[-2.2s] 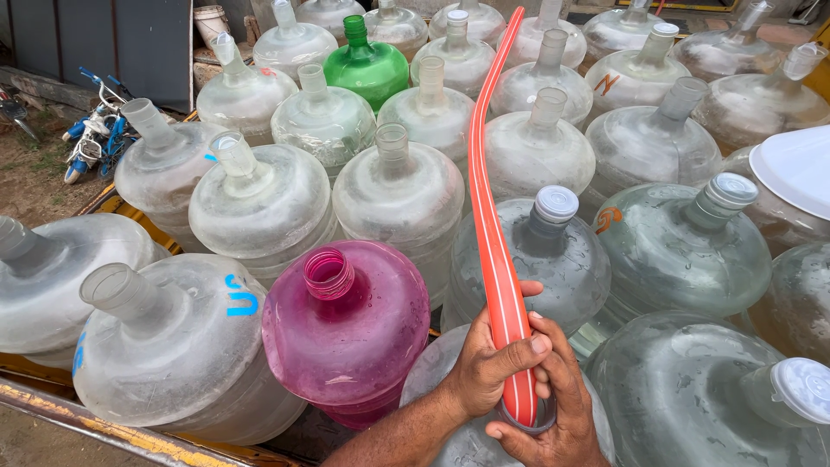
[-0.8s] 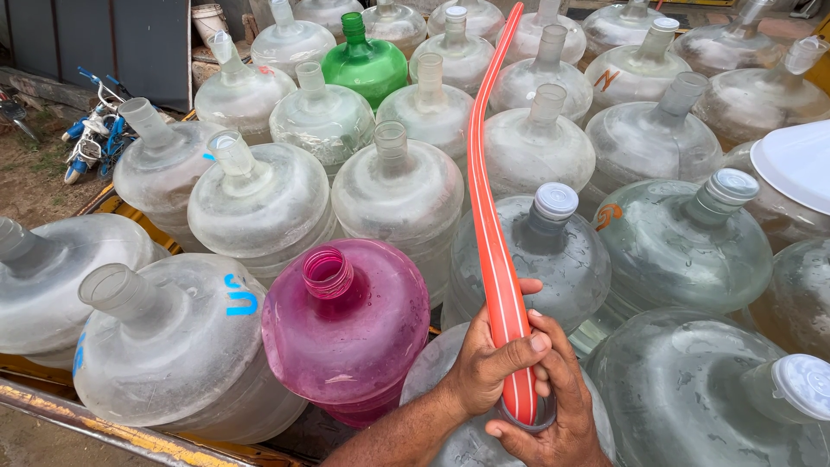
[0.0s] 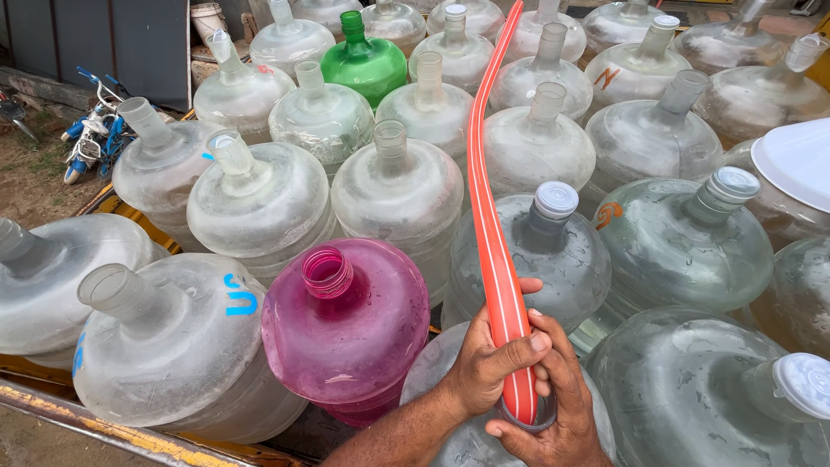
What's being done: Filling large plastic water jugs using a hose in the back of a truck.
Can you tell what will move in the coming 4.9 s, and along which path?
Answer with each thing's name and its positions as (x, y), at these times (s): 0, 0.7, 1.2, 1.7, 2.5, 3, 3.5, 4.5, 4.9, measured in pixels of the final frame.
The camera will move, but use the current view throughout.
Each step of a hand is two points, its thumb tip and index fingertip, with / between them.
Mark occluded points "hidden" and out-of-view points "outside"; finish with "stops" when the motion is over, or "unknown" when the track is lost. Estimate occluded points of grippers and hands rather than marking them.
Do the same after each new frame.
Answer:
orange hose with white stripes: (488, 223) (488, 224) (488, 223) (488, 223) (488, 223) (489, 224) (494, 242) (453, 208) (434, 202)
left hand: (538, 339)/(537, 288) (539, 338)/(536, 288) (540, 338)/(537, 288) (540, 338)/(537, 288) (539, 339)/(536, 290) (540, 339)/(538, 288) (550, 336)/(537, 303) (540, 370)/(526, 288) (532, 398)/(511, 285)
right hand: (489, 429)/(534, 340) (488, 431)/(534, 341) (489, 430)/(534, 341) (489, 430)/(533, 342) (491, 433)/(536, 343) (487, 433)/(534, 339) (494, 434)/(558, 342) (485, 419)/(546, 341) (488, 421)/(545, 347)

